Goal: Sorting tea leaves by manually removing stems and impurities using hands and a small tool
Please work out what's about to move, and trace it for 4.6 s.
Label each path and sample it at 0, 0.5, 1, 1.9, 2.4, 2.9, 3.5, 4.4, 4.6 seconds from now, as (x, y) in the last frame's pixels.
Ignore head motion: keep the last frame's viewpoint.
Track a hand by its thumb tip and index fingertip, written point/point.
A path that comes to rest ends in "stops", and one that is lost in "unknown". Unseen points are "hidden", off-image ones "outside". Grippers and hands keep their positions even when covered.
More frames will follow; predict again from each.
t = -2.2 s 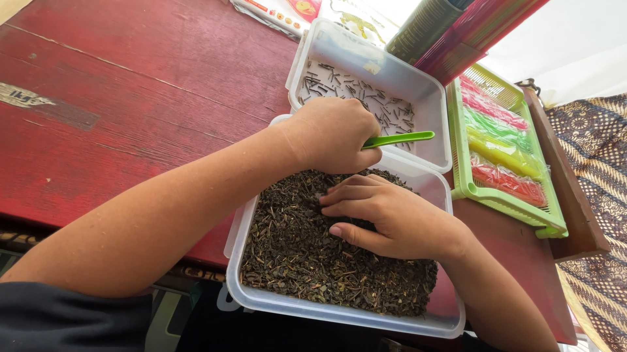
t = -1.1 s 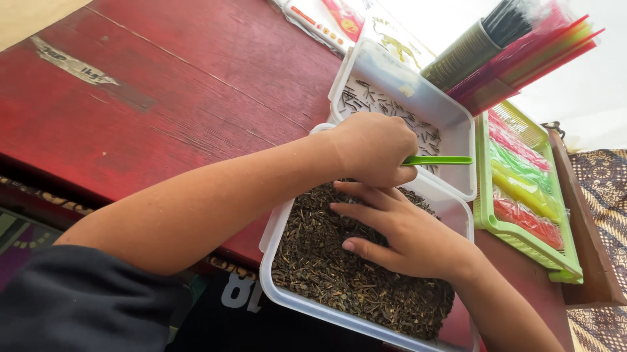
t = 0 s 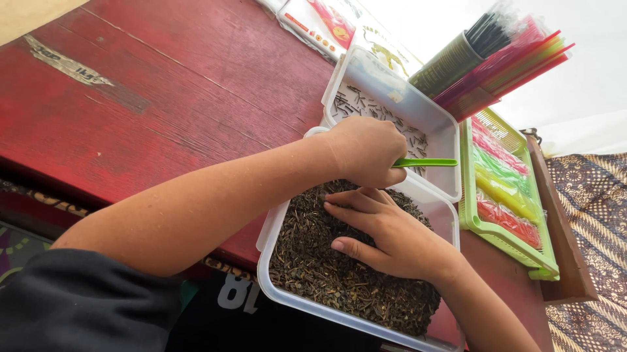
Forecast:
green plastic spoon: (421, 162) (422, 168) (424, 168) (432, 170) (434, 168) (416, 162) (396, 162) stops
left hand: (403, 164)/(378, 168) (401, 169)/(381, 168) (398, 172)/(387, 166) (407, 175)/(416, 145) (406, 171)/(396, 167) (395, 166)/(378, 157) (388, 166)/(368, 156) (388, 162)/(372, 160) (392, 161)/(373, 161)
right hand: (331, 245)/(324, 212) (331, 245)/(324, 217) (333, 241)/(320, 212) (327, 222)/(319, 205) (354, 221)/(347, 217) (415, 182)/(417, 183) (434, 171)/(431, 170) (438, 168)/(437, 164) (428, 176)/(429, 163)

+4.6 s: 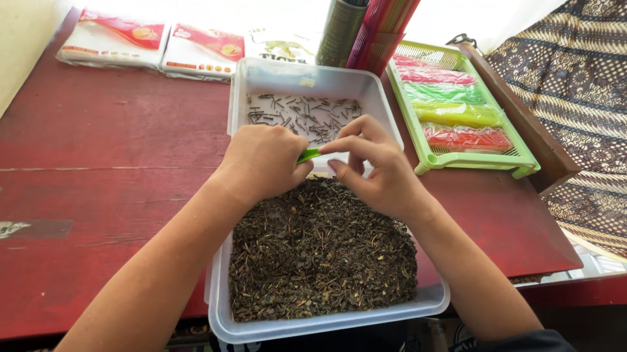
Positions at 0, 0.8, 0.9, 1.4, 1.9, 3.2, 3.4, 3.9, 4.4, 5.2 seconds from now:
green plastic spoon: (309, 154) (322, 155) (323, 154) (318, 153) (317, 154) (322, 144) stops
left hand: (305, 157)/(288, 166) (314, 160)/(302, 165) (315, 161)/(302, 165) (315, 163)/(299, 166) (315, 162)/(297, 171) (315, 157)/(294, 163) stops
right hand: (331, 162)/(323, 152) (343, 160)/(330, 143) (352, 151)/(342, 131) (359, 143)/(352, 134) (360, 147)/(354, 139) (341, 194)/(342, 194) (339, 202)/(336, 193) (333, 230)/(322, 214) (344, 285)/(314, 261) (323, 279)/(305, 262)

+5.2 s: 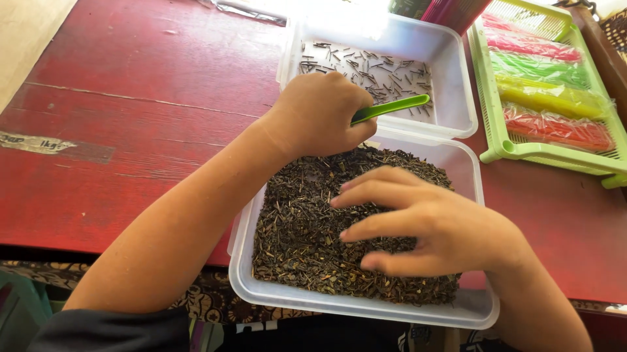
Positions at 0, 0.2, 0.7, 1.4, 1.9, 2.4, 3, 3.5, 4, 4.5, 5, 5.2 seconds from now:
right hand: (361, 265)/(344, 241) (356, 270)/(330, 238) (348, 220)/(331, 196) (344, 200)/(329, 195) (343, 199)/(336, 197) (349, 198)/(339, 200) (335, 220)/(340, 219) (340, 258)/(315, 255) (347, 220)/(327, 239) (359, 244)/(323, 233) (401, 192)/(384, 174) (373, 192)/(352, 168)

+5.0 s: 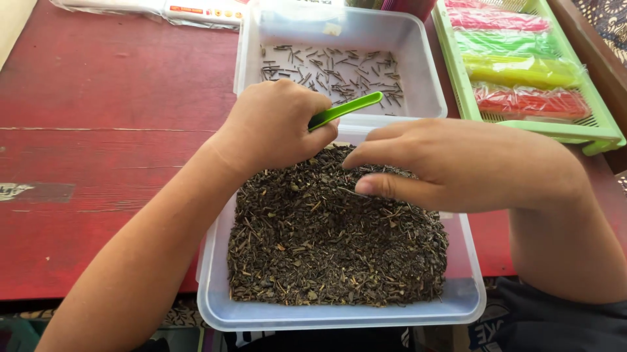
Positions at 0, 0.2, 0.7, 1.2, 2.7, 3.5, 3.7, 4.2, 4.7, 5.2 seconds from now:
right hand: (360, 192)/(347, 174) (335, 195)/(315, 171) (338, 257)/(307, 252) (356, 180)/(332, 160) (382, 158)/(391, 172) (336, 200)/(299, 203) (352, 183)/(316, 184) (334, 202)/(323, 210) (361, 151)/(355, 156) (357, 162)/(338, 159)

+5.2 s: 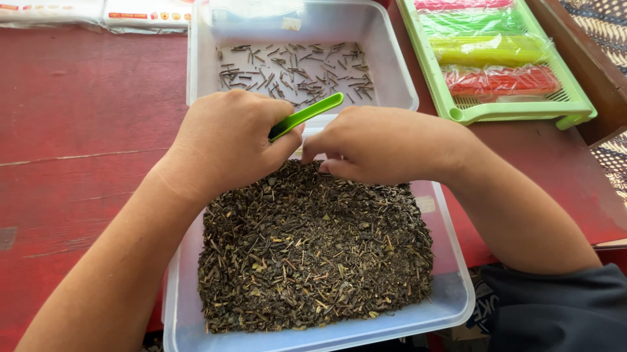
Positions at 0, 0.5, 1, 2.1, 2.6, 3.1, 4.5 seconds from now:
right hand: (329, 167)/(309, 166) (349, 179)/(326, 190) (337, 177)/(306, 173) (327, 168)/(328, 172) (328, 169)/(325, 170) (334, 179)/(336, 172) (331, 99)/(339, 100)

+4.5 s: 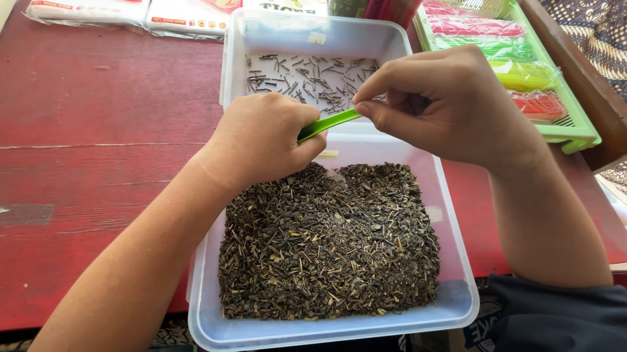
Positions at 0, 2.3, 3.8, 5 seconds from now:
left hand: (321, 140)/(297, 141) (319, 135)/(291, 143) (311, 128)/(291, 145) (318, 138)/(293, 142)
right hand: (358, 106)/(365, 107) (392, 280)/(400, 275) (326, 181)/(330, 176) (379, 109)/(360, 104)

